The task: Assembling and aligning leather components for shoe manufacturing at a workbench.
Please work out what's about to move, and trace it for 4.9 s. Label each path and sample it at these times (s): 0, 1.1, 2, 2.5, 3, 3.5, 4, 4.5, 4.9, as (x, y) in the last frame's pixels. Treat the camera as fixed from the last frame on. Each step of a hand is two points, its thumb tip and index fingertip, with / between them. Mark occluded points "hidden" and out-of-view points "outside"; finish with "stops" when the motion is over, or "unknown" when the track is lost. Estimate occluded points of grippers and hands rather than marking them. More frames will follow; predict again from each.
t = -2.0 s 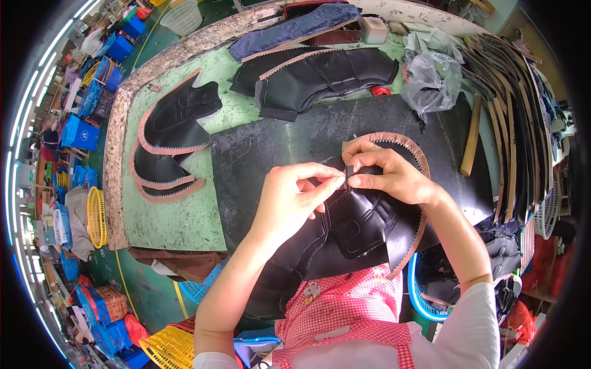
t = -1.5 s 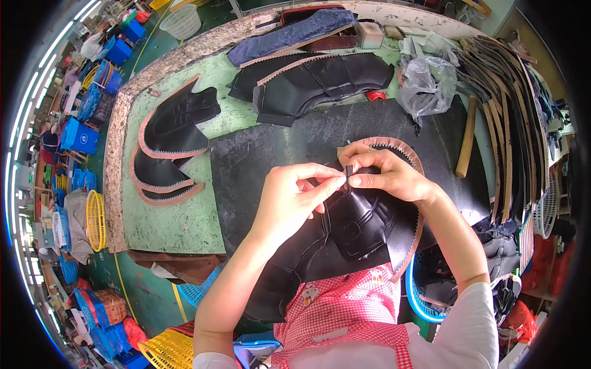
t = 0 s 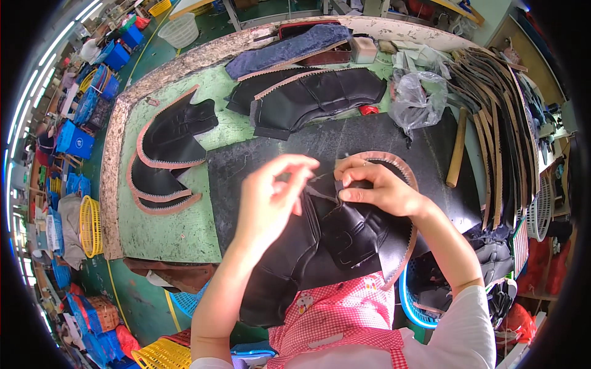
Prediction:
black leather shoe vamp with curved pink trim: (379, 220) (380, 205) (376, 213) (374, 214) (374, 215) (377, 209) (385, 211) (385, 214) (382, 218)
long black leather shoe quarter panel: (282, 258) (276, 267) (273, 270) (273, 273) (272, 274) (270, 273) (274, 275) (283, 273) (281, 276)
left hand: (306, 171)/(311, 165) (296, 203)/(296, 202) (297, 204)/(299, 201) (300, 204)/(301, 201) (301, 205)/(299, 201) (293, 199)/(291, 198) (295, 196)/(292, 188) (356, 191)/(351, 187) (347, 193)/(347, 186)
right hand: (341, 199)/(341, 194) (318, 196)/(318, 185) (313, 194)/(306, 184) (308, 203)/(305, 195) (311, 192)/(307, 181) (355, 173)/(347, 146) (377, 177)/(376, 161) (384, 195)/(372, 168) (352, 204)/(357, 189)

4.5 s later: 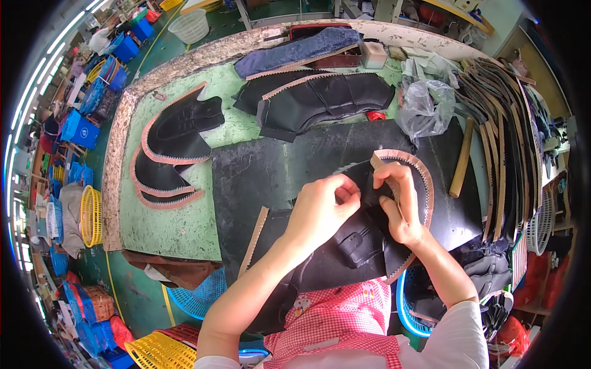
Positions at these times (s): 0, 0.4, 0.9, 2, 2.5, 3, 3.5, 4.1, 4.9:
black leather shoe vamp with curved pink trim: (386, 221) (383, 225) (376, 229) (371, 234) (372, 235) stops
left hand: (358, 196)/(353, 192) (350, 198)/(350, 191) (292, 212)/(291, 201) (312, 226)/(315, 221) (310, 224)/(314, 220) (314, 230)/(318, 225) (315, 234)/(316, 228) (315, 231)/(314, 223) (320, 219)/(318, 221)
right hand: (386, 202)/(375, 174) (354, 210)/(359, 194) (339, 219)/(340, 203) (335, 238)/(339, 229) (337, 238)/(338, 228) (335, 237)/(337, 229) (335, 239)/(337, 230) (332, 237)/(335, 222) (336, 235)/(332, 217)

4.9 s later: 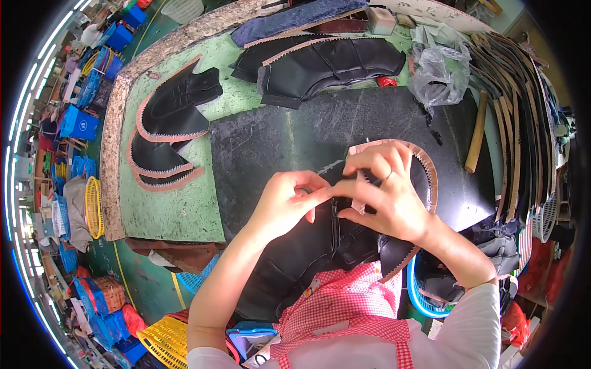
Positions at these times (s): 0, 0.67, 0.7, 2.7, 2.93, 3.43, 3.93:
black leather shoe vamp with curved pink trim: (386, 214) (372, 208) (373, 208) (336, 152) (335, 148) (334, 131) hidden
long black leather shoe quarter panel: (291, 255) (293, 254) (294, 254) (287, 249) (287, 247) (301, 234) hidden
left hand: (331, 192)/(329, 194) (313, 174)/(308, 176) (308, 168)/(302, 172) (303, 179)/(297, 174) (301, 182)/(295, 175) (287, 160)/(284, 153) (309, 77)/(321, 63)
right hand: (349, 210)/(345, 190) (350, 217)/(350, 204) (353, 217)/(354, 202) (349, 195)/(349, 201) (350, 191)/(353, 202) (348, 243)/(345, 209) unknown

